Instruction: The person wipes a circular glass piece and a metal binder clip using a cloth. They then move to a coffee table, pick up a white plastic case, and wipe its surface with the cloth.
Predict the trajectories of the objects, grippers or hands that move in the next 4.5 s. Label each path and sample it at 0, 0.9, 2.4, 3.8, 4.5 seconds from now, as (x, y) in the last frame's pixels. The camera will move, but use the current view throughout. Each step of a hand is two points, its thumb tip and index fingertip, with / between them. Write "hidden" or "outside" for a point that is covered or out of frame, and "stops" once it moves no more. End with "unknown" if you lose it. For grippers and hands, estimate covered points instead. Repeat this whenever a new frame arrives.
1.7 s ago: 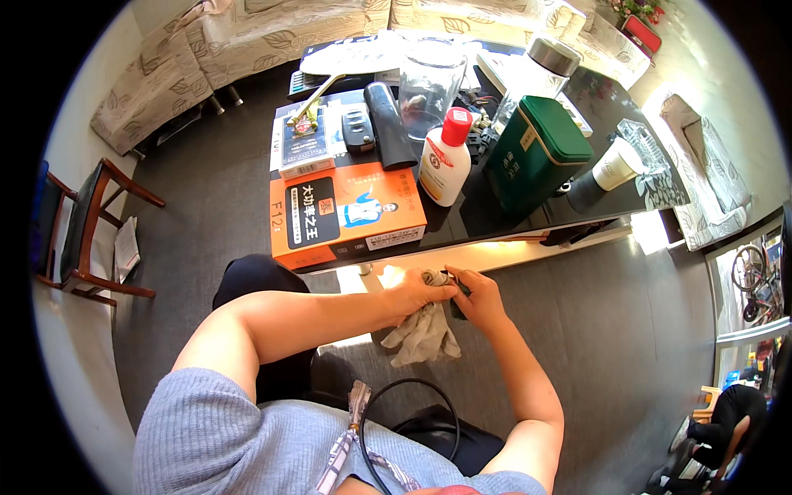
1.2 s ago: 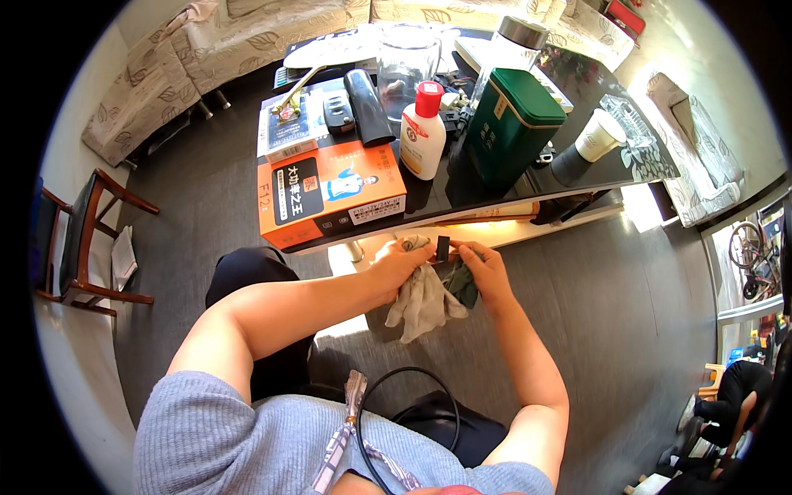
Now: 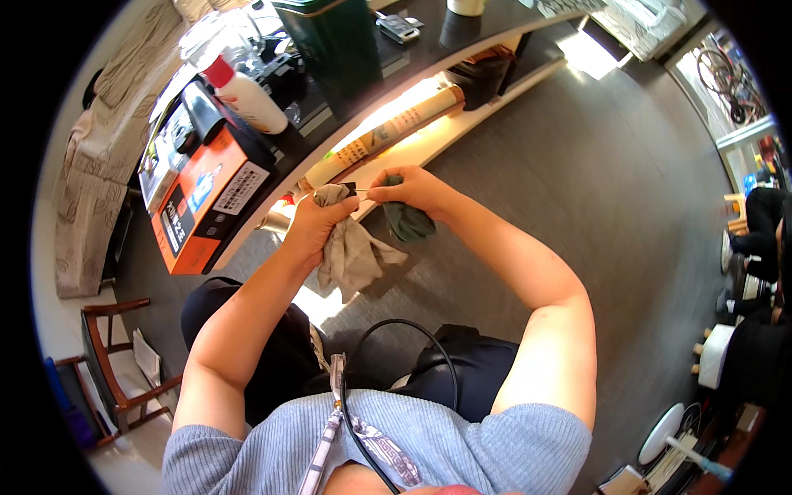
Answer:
beige cloth: (350, 250) (344, 268) (92, 290) hidden hidden
dark green cloth: (407, 218) (420, 123) (384, 445) hidden (155, 100)
left hand: (354, 200)/(349, 193) (361, 230)/(358, 220) (142, 109)/(172, 124) unknown
right hand: (370, 192)/(374, 193) (422, 89)/(437, 97) (324, 365)/(335, 308) unknown

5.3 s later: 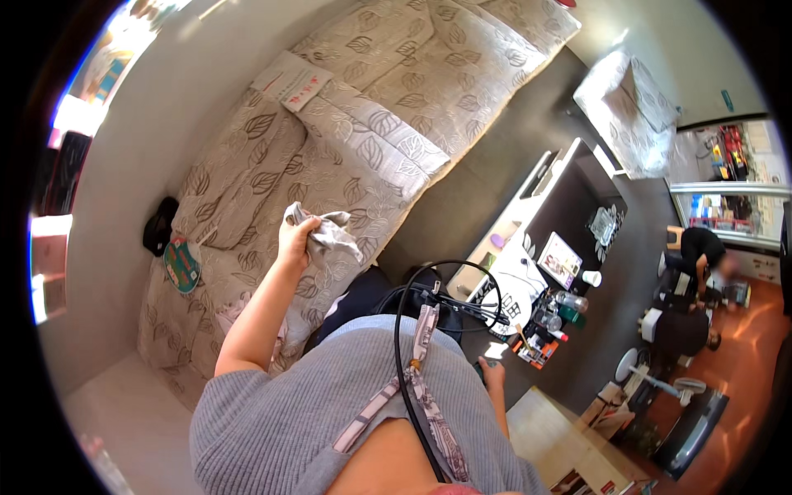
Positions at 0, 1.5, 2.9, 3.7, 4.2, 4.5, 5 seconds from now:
beige cloth: (328, 233) (529, 152) (517, 181) (556, 183) (544, 196) stops
dark green cloth: (484, 366) (490, 305) (486, 209) (493, 195) (501, 208) (517, 227) (513, 238)
left hand: (320, 222)/(312, 215) (542, 141)/(542, 134) (524, 182)/(527, 189) (559, 192)/(564, 200) (552, 207)/(561, 213) (558, 205)/(561, 210) (561, 203)/(562, 204)
right hand: (481, 358)/(491, 363) (491, 296)/(485, 305) (497, 214)/(492, 220) (496, 190)/(499, 202) (508, 218)/(499, 226) (512, 238)/(506, 236) (507, 242)/(505, 244)

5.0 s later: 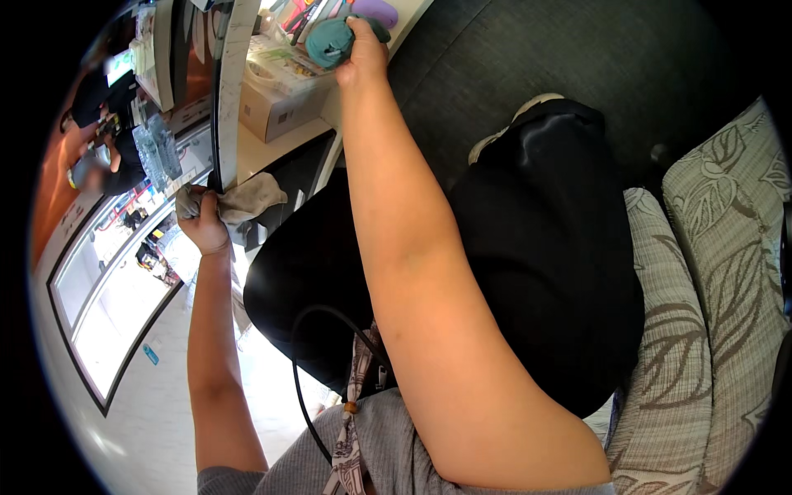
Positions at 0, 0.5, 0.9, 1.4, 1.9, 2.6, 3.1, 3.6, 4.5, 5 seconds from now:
beige cloth: (246, 198) (249, 201) (247, 198) (240, 207) (261, 283) (188, 268) (187, 195) (183, 188) stops
dark green cloth: (332, 41) (335, 70) (345, 97) (365, 149) (396, 230) (395, 334) (326, 306) (302, 253) (283, 291) (341, 262)
white plastic marker case with green label: (282, 64) (282, 64) (280, 69) (302, 89) (312, 168) (260, 235) (204, 178) (204, 126) (180, 179) (197, 235)
left hand: (210, 192)/(204, 193) (212, 203)/(205, 201) (213, 199)/(206, 198) (225, 182)/(215, 176) (240, 223)/(236, 201) (189, 236)/(193, 227) (190, 167)/(183, 162) (145, 193)/(155, 191) (153, 212)/(154, 198) (207, 286)/(184, 245)
right hand: (348, 23)/(356, 21) (329, 53)/(337, 37) (299, 111)/(305, 75) (322, 104)/(334, 84) (363, 193)/(394, 163) (334, 360)/(347, 285) (219, 295)/(245, 202) (195, 232)/(226, 118) (184, 278)/(204, 160) (225, 254)/(252, 157)

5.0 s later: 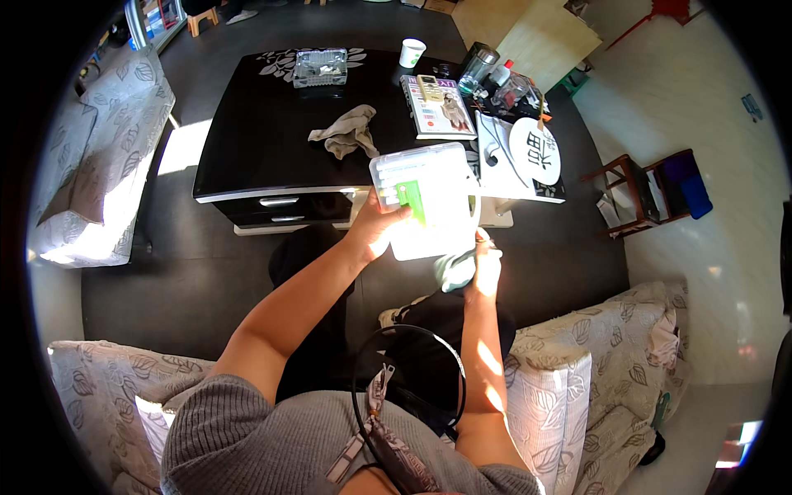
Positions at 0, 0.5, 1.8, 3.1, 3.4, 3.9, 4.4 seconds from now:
dark green cloth: (455, 270) (416, 202) (431, 231) (514, 226) (468, 183) (454, 247) (468, 202)
white plastic marker case with green label: (424, 199) (437, 217) (424, 205) (419, 202) (416, 209) (416, 209) (406, 217)
left hand: (412, 212)/(406, 183) (415, 237)/(417, 203) (407, 210)/(417, 190) (378, 185)/(396, 173) (379, 187)/(393, 178) (380, 183)/(404, 179) (384, 189)/(394, 171)
right hand: (490, 243)/(476, 232) (407, 204)/(412, 183) (420, 242)/(430, 214) (500, 220)/(510, 209) (448, 187)/(464, 176) (428, 250)/(456, 229) (439, 205)/(455, 183)

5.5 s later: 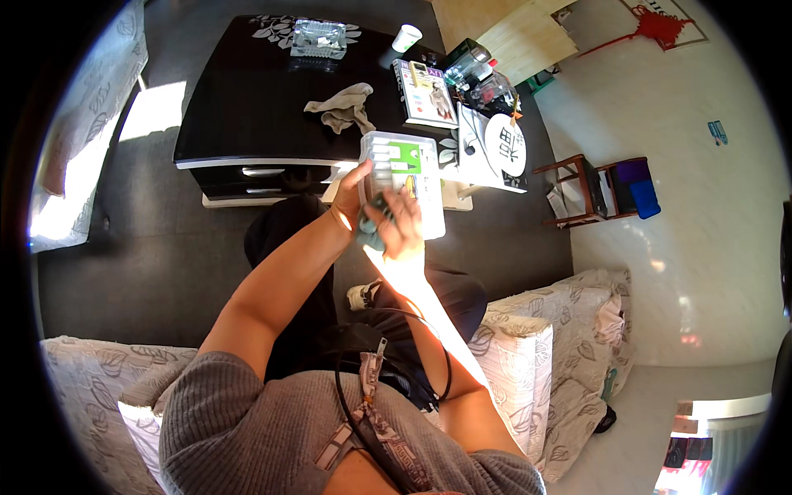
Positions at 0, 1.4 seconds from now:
dark green cloth: (375, 223) (419, 171)
right hand: (375, 226)/(376, 205) (398, 186)/(410, 160)

